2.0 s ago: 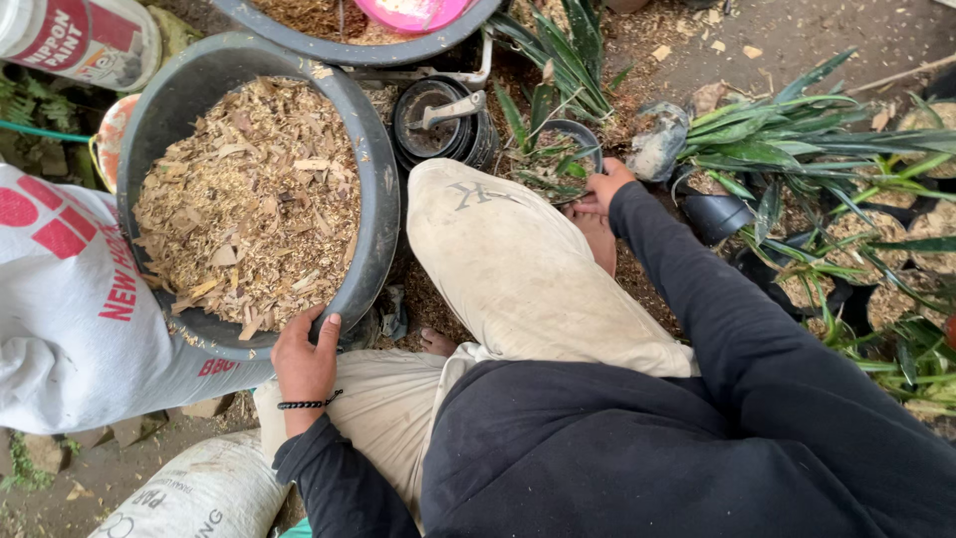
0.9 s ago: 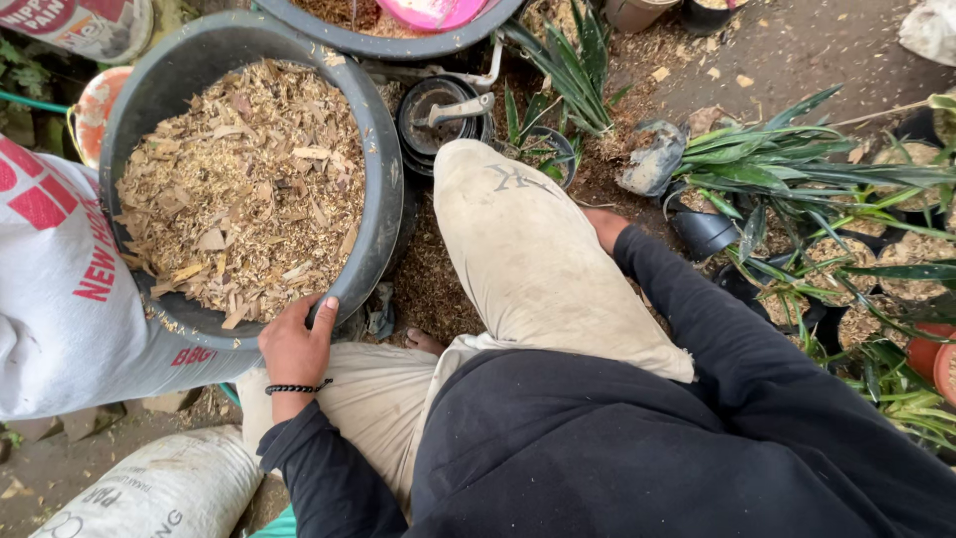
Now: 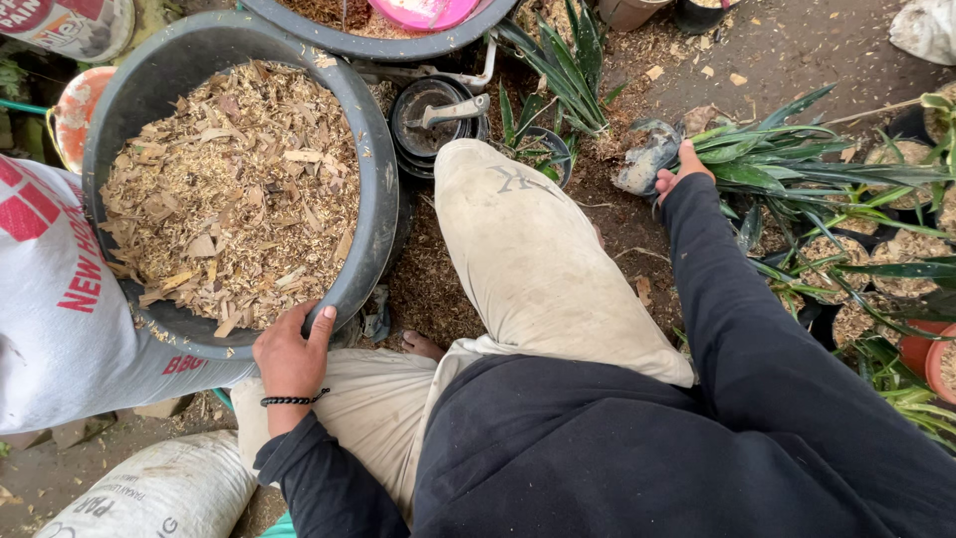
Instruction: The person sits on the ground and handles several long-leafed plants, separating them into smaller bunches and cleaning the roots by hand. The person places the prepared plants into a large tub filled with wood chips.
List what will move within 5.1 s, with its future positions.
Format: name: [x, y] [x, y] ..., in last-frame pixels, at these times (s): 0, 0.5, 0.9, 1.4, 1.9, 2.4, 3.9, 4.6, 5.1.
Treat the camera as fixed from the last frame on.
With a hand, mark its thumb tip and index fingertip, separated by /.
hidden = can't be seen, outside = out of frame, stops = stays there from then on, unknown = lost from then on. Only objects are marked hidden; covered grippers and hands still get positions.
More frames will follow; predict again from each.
long-leafed snake plant bunch: [747, 149] [734, 140] [709, 77] outside [483, 194] [498, 192] [374, 287] [406, 253] [394, 269]
dusty black plastic planting bag: [647, 158] [638, 161] [637, 149] [640, 64] [481, 215] [445, 272] [380, 312] stops
left hand: [329, 310]/[314, 305] [336, 304]/[320, 302] [339, 293]/[328, 293] [380, 272]/[372, 259] [484, 214]/[488, 219] [434, 282]/[432, 289] [424, 256]/[440, 266] [412, 260]/[419, 254] [489, 272]/[456, 258]
right hand: [692, 139]/[680, 161] [666, 144]/[675, 149] [666, 136]/[703, 127] outside [517, 183]/[529, 184] [532, 150]/[537, 152] [469, 254]/[468, 241] [476, 242]/[480, 232] [470, 256]/[475, 241]

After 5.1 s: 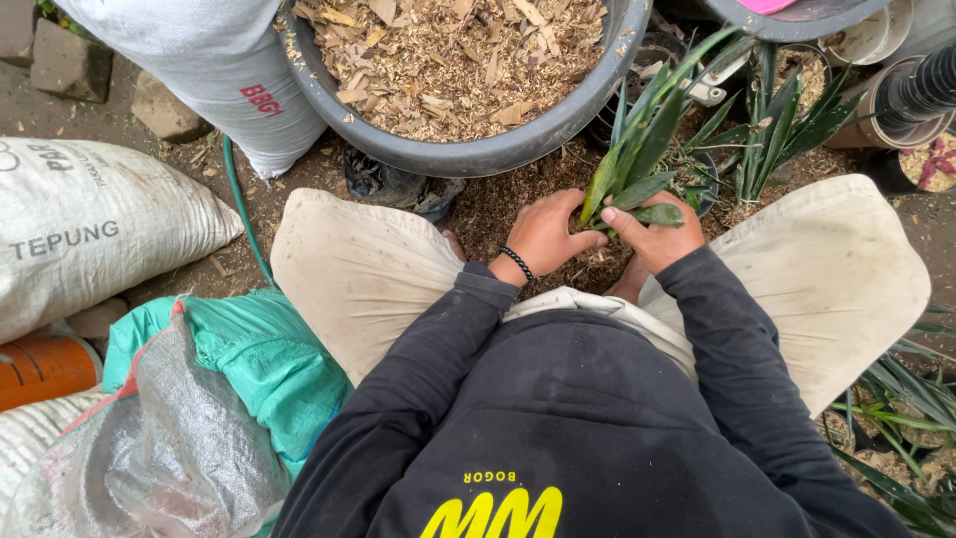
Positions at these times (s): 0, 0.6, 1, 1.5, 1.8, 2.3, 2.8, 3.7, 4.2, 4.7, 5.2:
long-leafed snake plant bunch: [635, 164] [611, 148] [627, 156] [593, 162] [583, 161] [562, 152] [540, 147] [562, 141] [565, 143] [614, 155] [675, 152]
thin plant sprout: hidden hidden hidden hidden hidden [631, 203] [650, 186] hidden hidden hidden hidden
left hand: [605, 240]/[582, 207] [582, 209]/[587, 186] [591, 211]/[598, 196] [589, 212]/[592, 214] [587, 206]/[587, 212] [590, 203]/[597, 191] [593, 202]/[603, 183] [579, 217]/[585, 195] [575, 205]/[577, 188] [579, 226]/[592, 193] [558, 179]/[569, 167]
right hand: [610, 215]/[615, 207] [644, 217]/[646, 211] [615, 229]/[616, 200] [603, 238]/[606, 204] [615, 214]/[619, 211] [657, 192]/[654, 202] [711, 171]/[709, 176] [604, 211]/[599, 202] [590, 228]/[587, 204] [614, 198]/[593, 180] [655, 180]/[635, 181]

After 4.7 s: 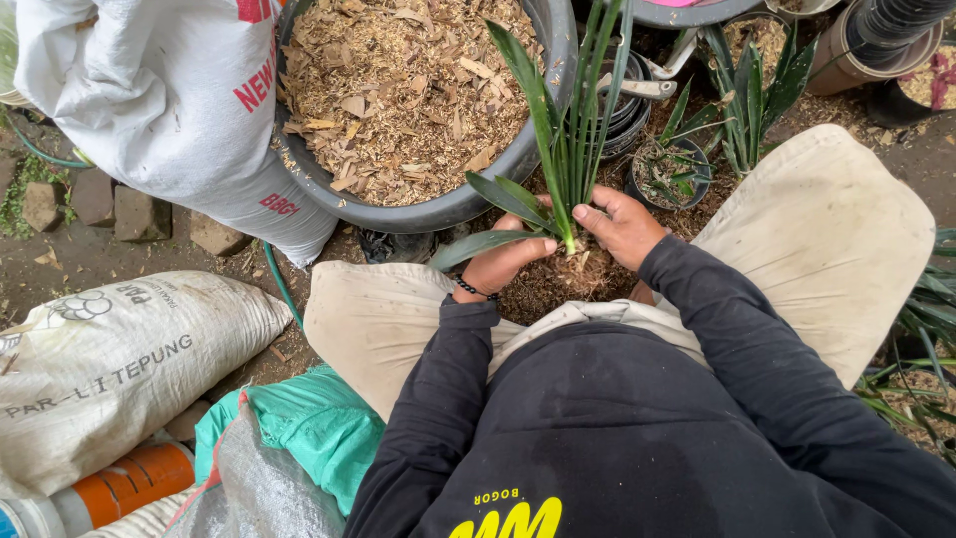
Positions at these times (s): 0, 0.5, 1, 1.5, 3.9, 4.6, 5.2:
long-leafed snake plant bunch: [565, 172] [621, 153] [688, 132] [682, 135] hidden [544, 147] [530, 150]
short-leafed snake plant offshoot: hidden [501, 190] [505, 210] [509, 219] hidden hidden hidden
left hand: [551, 243]/[557, 209] [522, 205]/[531, 191] [530, 207]/[535, 191] [531, 213]/[536, 199] outside [529, 230]/[515, 205] [529, 226]/[532, 200]
right hand: [575, 210]/[553, 198] [611, 183]/[594, 188] [660, 161]/[645, 154] [665, 159]/[653, 150] [489, 102]/[491, 108] [552, 200]/[550, 186] [562, 226]/[557, 198]

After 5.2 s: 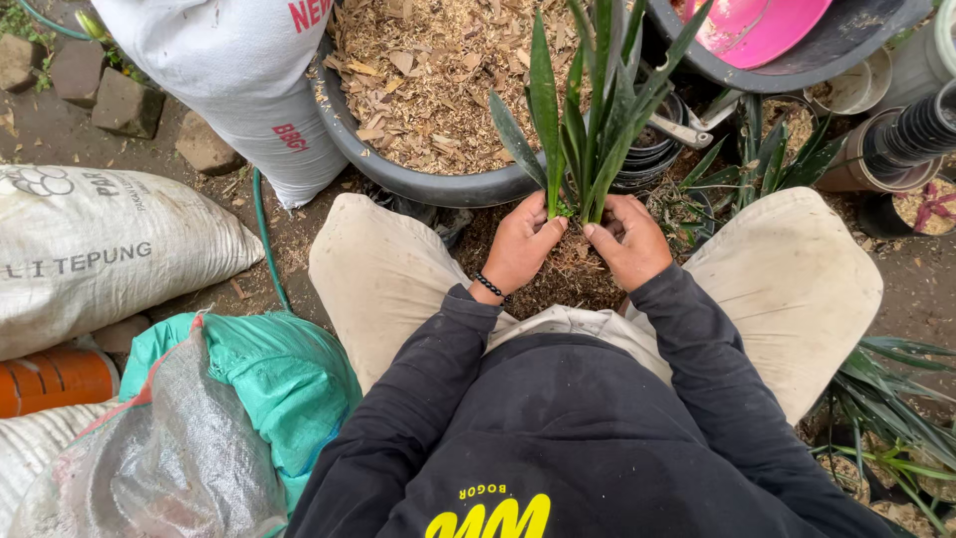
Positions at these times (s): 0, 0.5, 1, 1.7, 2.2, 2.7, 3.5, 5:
long-leafed snake plant bunch: [586, 149] [585, 156] [613, 154] [626, 168] [711, 180] [673, 186] [698, 194] [645, 185]
left hand: [563, 221]/[572, 197] [555, 218]/[561, 187] [571, 228]/[567, 208] [571, 226]/[573, 217] [534, 210]/[537, 200] [604, 239]/[597, 230] [618, 240]/[610, 237] [614, 227]/[616, 220]
right hand: [591, 231]/[594, 204] [578, 243]/[579, 208] [584, 229]/[594, 201] [583, 224]/[582, 213] [634, 211]/[642, 214] [604, 249]/[603, 229] [630, 248]/[632, 218] [619, 258]/[623, 214]

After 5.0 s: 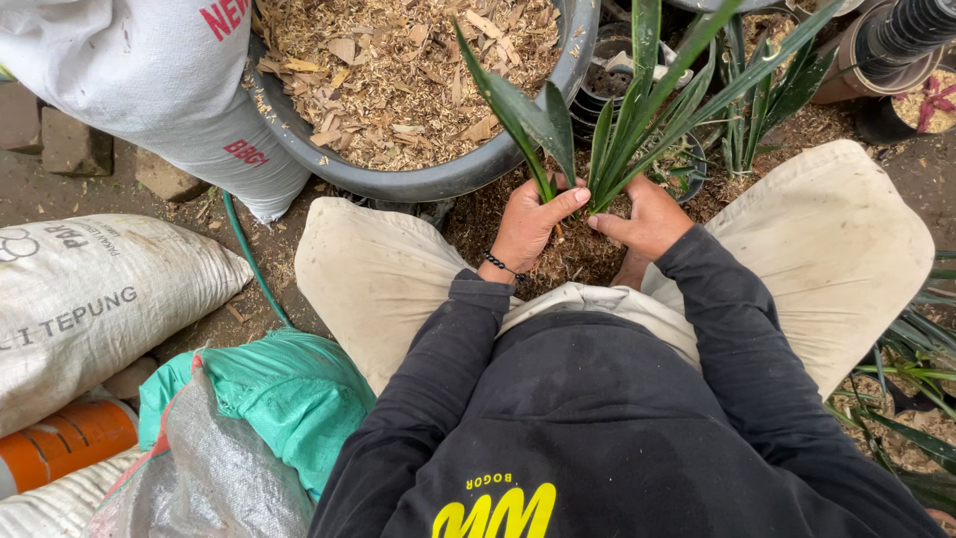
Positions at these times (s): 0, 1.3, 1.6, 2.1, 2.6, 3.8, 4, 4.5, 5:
long-leafed snake plant bunch: [605, 142] [544, 143] [501, 102] [506, 85] [450, 42] outside outside outside outside
left hand: [580, 194]/[582, 185] [563, 173]/[565, 173] [534, 125]/[539, 119] [537, 103]/[542, 94] [493, 72]/[493, 74] outside outside/[506, 3] [516, 12]/[519, 17] [510, 13]/[510, 13]
right hand: [593, 223]/[590, 177] [601, 184]/[598, 157] [604, 218]/[617, 222] [565, 206]/[578, 190] [593, 168]/[592, 154] [546, 70]/[537, 36] [544, 58]/[550, 32] [551, 50]/[561, 25] [579, 26]/[581, 26]

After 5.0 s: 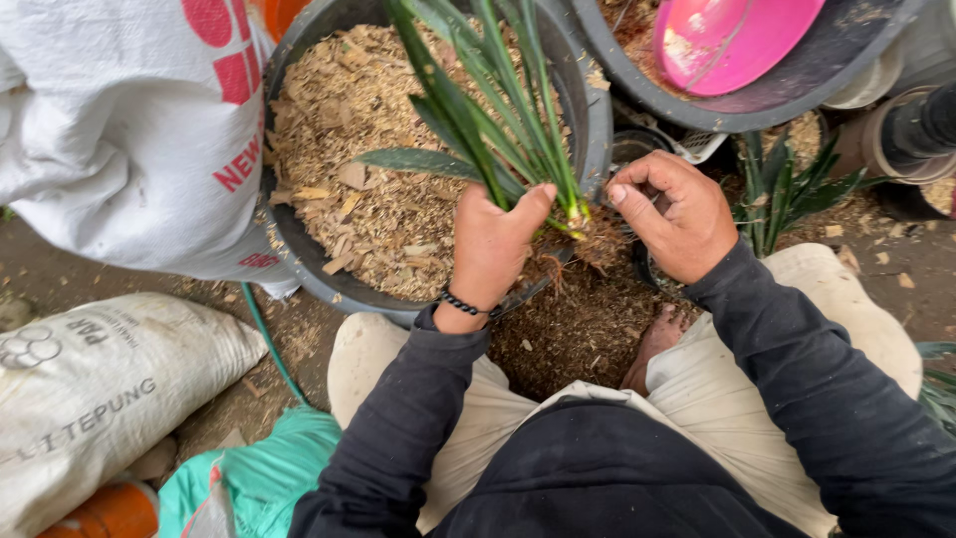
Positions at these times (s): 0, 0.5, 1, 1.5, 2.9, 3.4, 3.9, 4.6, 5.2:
long-leafed snake plant bunch: [511, 142] [487, 142] [480, 129] [473, 125] [496, 132] [496, 133] [485, 132] [497, 133] [505, 134]
left hand: [546, 189]/[546, 184] [519, 174]/[507, 148] [501, 162]/[504, 153] [497, 158]/[494, 154] [532, 158]/[523, 158] [531, 152]/[533, 152] [515, 147]/[513, 152] [523, 147]/[510, 149] [530, 156]/[519, 154]
right hand: [619, 193]/[620, 189] [719, 79]/[714, 72] [683, 67]/[672, 52] [702, 55]/[688, 50] [606, 218]/[576, 202] [570, 261]/[512, 249] [570, 256]/[512, 246] [598, 216]/[552, 195] [592, 218]/[553, 211]

